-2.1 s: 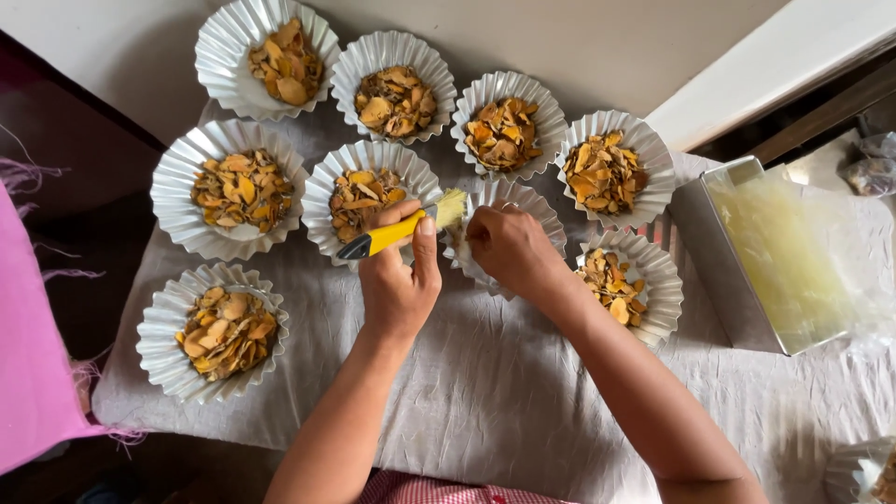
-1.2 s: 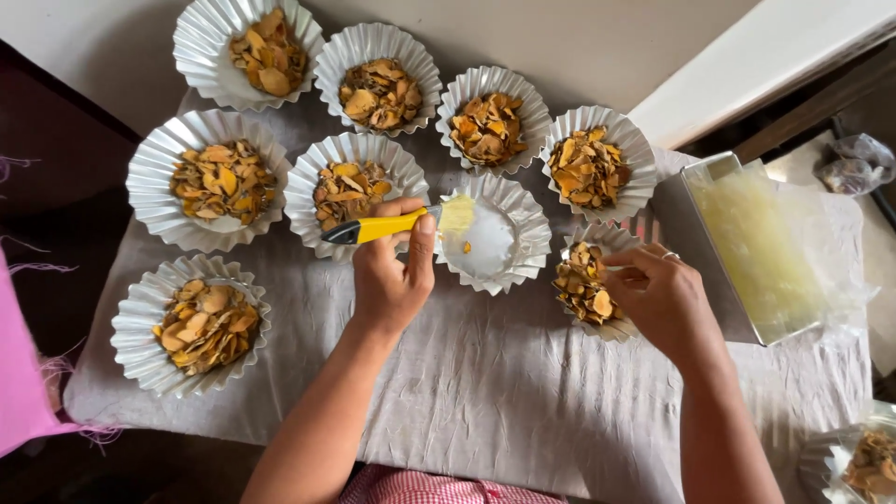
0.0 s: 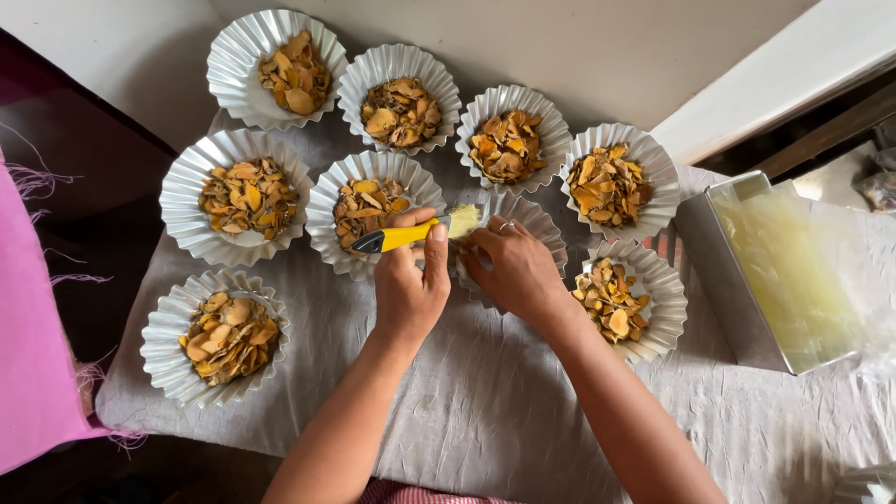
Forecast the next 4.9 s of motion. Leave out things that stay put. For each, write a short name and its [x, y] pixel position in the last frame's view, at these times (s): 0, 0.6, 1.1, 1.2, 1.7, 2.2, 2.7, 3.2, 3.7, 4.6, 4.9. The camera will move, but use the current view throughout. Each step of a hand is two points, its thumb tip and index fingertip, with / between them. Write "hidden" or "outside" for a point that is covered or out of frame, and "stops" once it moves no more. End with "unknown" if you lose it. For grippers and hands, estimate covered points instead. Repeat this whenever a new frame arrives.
yellow-handled brush: [417, 231] [412, 229] [412, 231] [412, 229] [412, 232] [412, 233] [412, 234] [411, 232] [411, 234] [410, 233] [389, 236]
left hand: [444, 229]/[434, 209] [437, 228]/[427, 212] [439, 227]/[427, 211] [438, 228]/[426, 211] [439, 229]/[425, 211] [438, 231]/[426, 211] [440, 228]/[424, 208] [437, 232]/[424, 211] [437, 230]/[424, 210] [436, 230]/[422, 209] [419, 231]/[409, 212]
right hand: [463, 255]/[473, 247] [476, 263]/[466, 256] [483, 260]/[469, 251] [485, 262]/[469, 251] [469, 261]/[459, 258] [459, 269]/[462, 257] [449, 272]/[460, 266] [486, 272]/[469, 275] [477, 269]/[476, 265] [452, 265]/[466, 263] [466, 265]/[477, 260]

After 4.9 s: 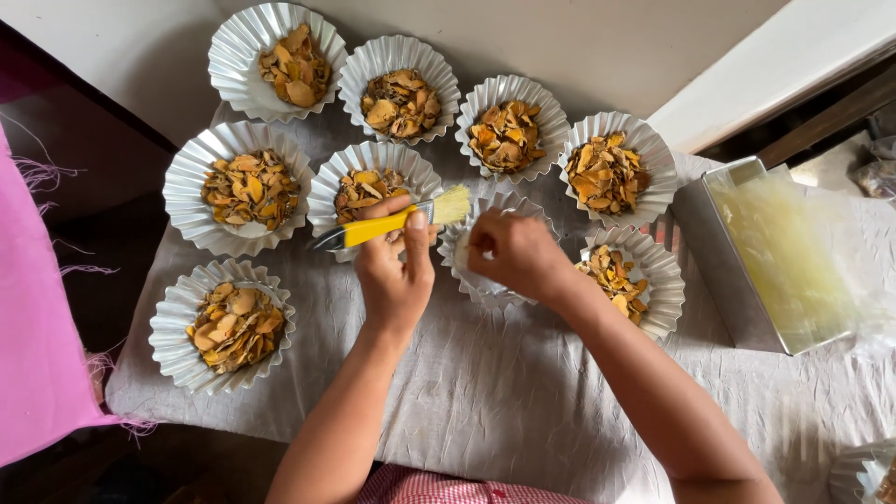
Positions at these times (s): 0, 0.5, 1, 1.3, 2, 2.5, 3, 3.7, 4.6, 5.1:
yellow-handled brush: [392, 223] [399, 226] [398, 224] [400, 224] [406, 230] [378, 242] [374, 234] [397, 260] [376, 145] [368, 179]
fluted metal tin: [497, 246] [497, 246] [497, 246] [497, 246] [497, 246] [532, 307] [792, 435] [801, 422] stops
fluted metal tin: [627, 286] [627, 286] [627, 286] [627, 286] [627, 286] [627, 286] [627, 286] [625, 275] [550, 292] [560, 272]
left hand: [421, 218]/[411, 200] [429, 226]/[423, 207] [431, 222]/[421, 203] [432, 220]/[418, 200] [439, 229]/[430, 211] [412, 239]/[404, 220] [406, 228]/[397, 213] [392, 276]/[382, 261] [383, 186]/[359, 145] [531, 328]/[544, 298]
right hand: [466, 254]/[478, 249] [580, 251]/[575, 254] [492, 253]/[487, 234] [469, 248]/[479, 255] [597, 263]/[604, 258] [527, 369]/[520, 361] [748, 455]/[754, 445] [586, 349]/[587, 305] [542, 359]/[518, 332] [623, 327]/[645, 278]

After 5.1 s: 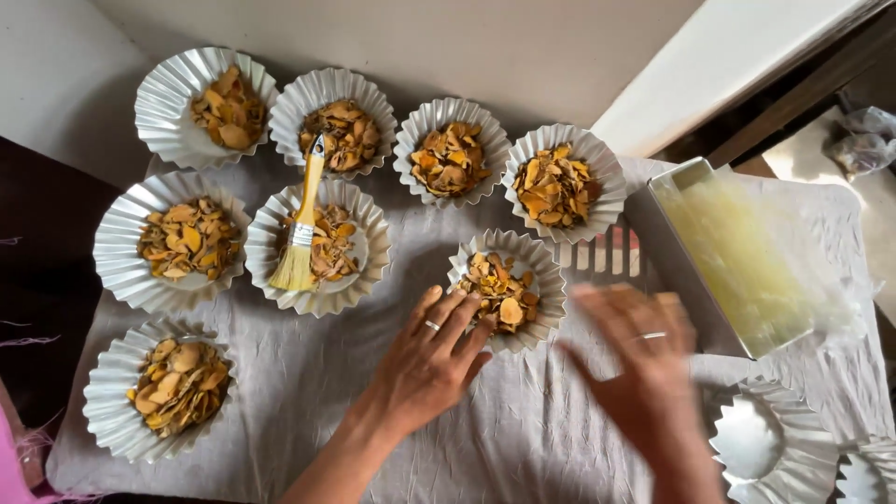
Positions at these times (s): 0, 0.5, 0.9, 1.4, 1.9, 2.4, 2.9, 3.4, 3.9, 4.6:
fluted metal tin: [507, 290] [452, 264] [450, 267] [448, 268] stops
small clear plastic bag: hidden hidden [770, 253] [836, 239] [610, 385] [598, 363] [506, 372] [506, 374] [492, 326] [515, 260]
bunch of dried orange slices: [496, 291] [496, 291] [496, 291] [496, 291] [496, 291] [496, 291] [496, 291] [496, 291] [496, 291] [464, 273]
left hand: [479, 352]/[489, 320] [460, 331]/[449, 310] [459, 330]/[449, 309] [466, 338]/[462, 304] [549, 368]/[560, 336] [493, 408]/[514, 331] [509, 404]/[498, 380] [489, 384]/[527, 354] [470, 336]/[496, 318] [430, 286]/[469, 242]
right hand: [570, 343]/[584, 292] [754, 281]/[770, 272] [813, 281]/[811, 279] outside/[892, 307] [742, 448]/[696, 303] [549, 419]/[634, 293] [491, 422]/[513, 325] [483, 430]/[512, 328] [467, 349]/[496, 273] [513, 304]/[515, 211]

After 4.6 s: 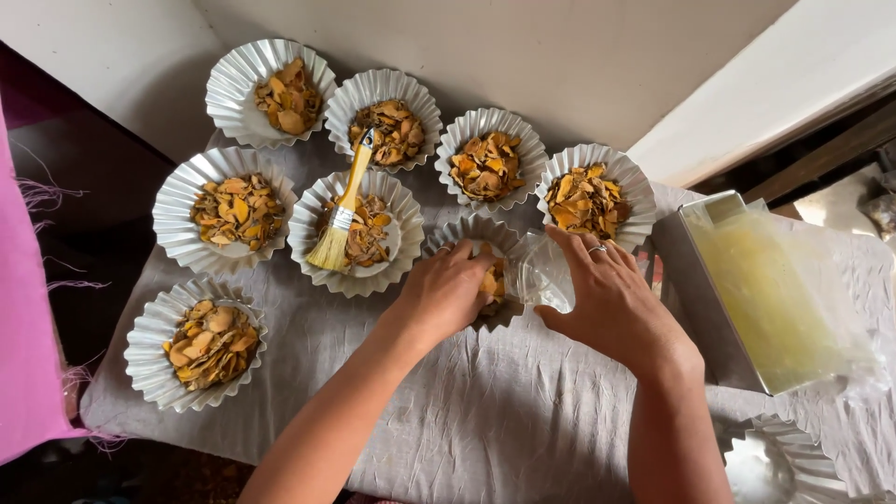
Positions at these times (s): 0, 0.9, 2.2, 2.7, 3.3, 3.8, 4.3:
small clear plastic bag: [542, 273] [539, 271] [555, 271] [566, 277] [539, 281] [531, 286] [532, 283]
bunch of dried orange slices: [487, 281] [479, 280] [480, 285] [491, 281] [486, 284] [498, 277] [517, 273]
left hand: [454, 290]/[497, 252] [480, 281]/[478, 258] [472, 273]/[478, 251] [473, 290]/[481, 261] [448, 287]/[489, 264] [498, 293]/[511, 265] [503, 262]/[531, 245]
right hand: [535, 315]/[546, 227] [538, 306]/[544, 222] [551, 321]/[554, 224] [561, 318]/[565, 230] [538, 323]/[543, 236] [517, 321]/[526, 241] [517, 320]/[530, 226]

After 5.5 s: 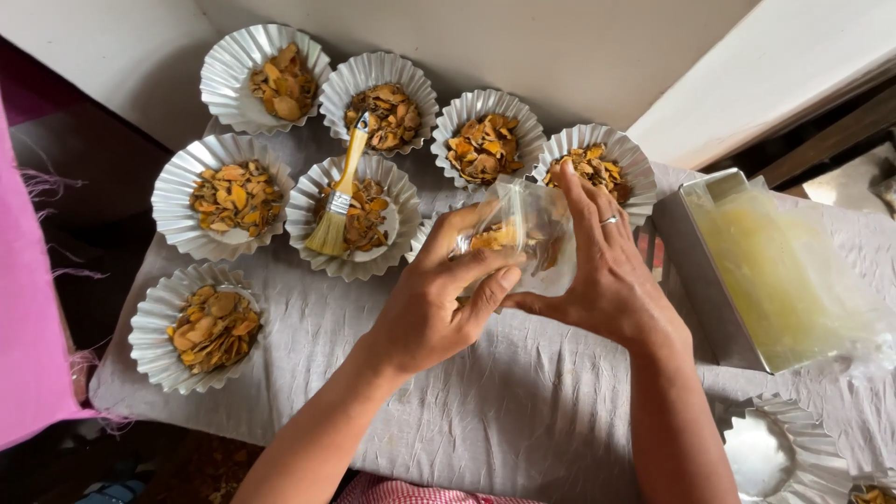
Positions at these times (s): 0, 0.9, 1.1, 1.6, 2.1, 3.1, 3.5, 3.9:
small clear plastic bag: [525, 235] [591, 247] [576, 273] [559, 272] [546, 281] [534, 264] [583, 249] [567, 256]
bunch of dried orange slices: [507, 241] [591, 245] [579, 270] [564, 269] [553, 275] [530, 262] [572, 241] [556, 249]
left hand: [512, 282]/[522, 258] [479, 283]/[496, 258] [495, 280]/[493, 279] [464, 288]/[479, 260] [449, 269]/[472, 277] [521, 268]/[532, 240] [458, 279]/[501, 278] [435, 294]/[465, 262]
right hand: [511, 301]/[564, 168] [559, 284]/[624, 194] [551, 306]/[594, 215] [546, 304]/[560, 222] [533, 305]/[536, 223] [514, 307]/[531, 215] [557, 293]/[586, 196] [548, 298]/[571, 205]

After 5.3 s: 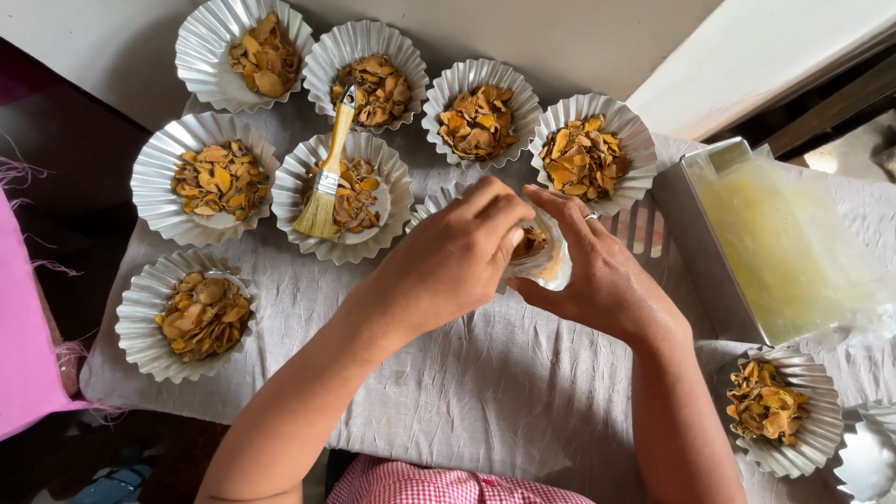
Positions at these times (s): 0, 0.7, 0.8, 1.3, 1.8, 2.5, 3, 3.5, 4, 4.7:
small clear plastic bag: [538, 246] [561, 231] [559, 230] [554, 237] [553, 235] [534, 258] [555, 243] [555, 242] [548, 251] [548, 252]
bunch of dried orange slices: [529, 241] [550, 224] [548, 223] [542, 230] [541, 230] [528, 254] [543, 237] [544, 238] [536, 245] [537, 246]
left hand: [517, 237]/[526, 226] [452, 265]/[470, 243] [467, 278]/[476, 231] [448, 264]/[461, 235] [449, 259]/[471, 243] [506, 256]/[502, 260] [427, 284]/[464, 246] [434, 268]/[467, 242] [451, 248]/[467, 243] [424, 275]/[447, 277]
right hand: [519, 292]/[527, 193] [546, 272]/[568, 176] [545, 272]/[563, 177] [537, 278]/[552, 182] [538, 278]/[550, 185] [511, 297]/[511, 203] [541, 284]/[552, 191] [542, 285]/[551, 192] [533, 290]/[541, 199] [537, 291]/[544, 197]

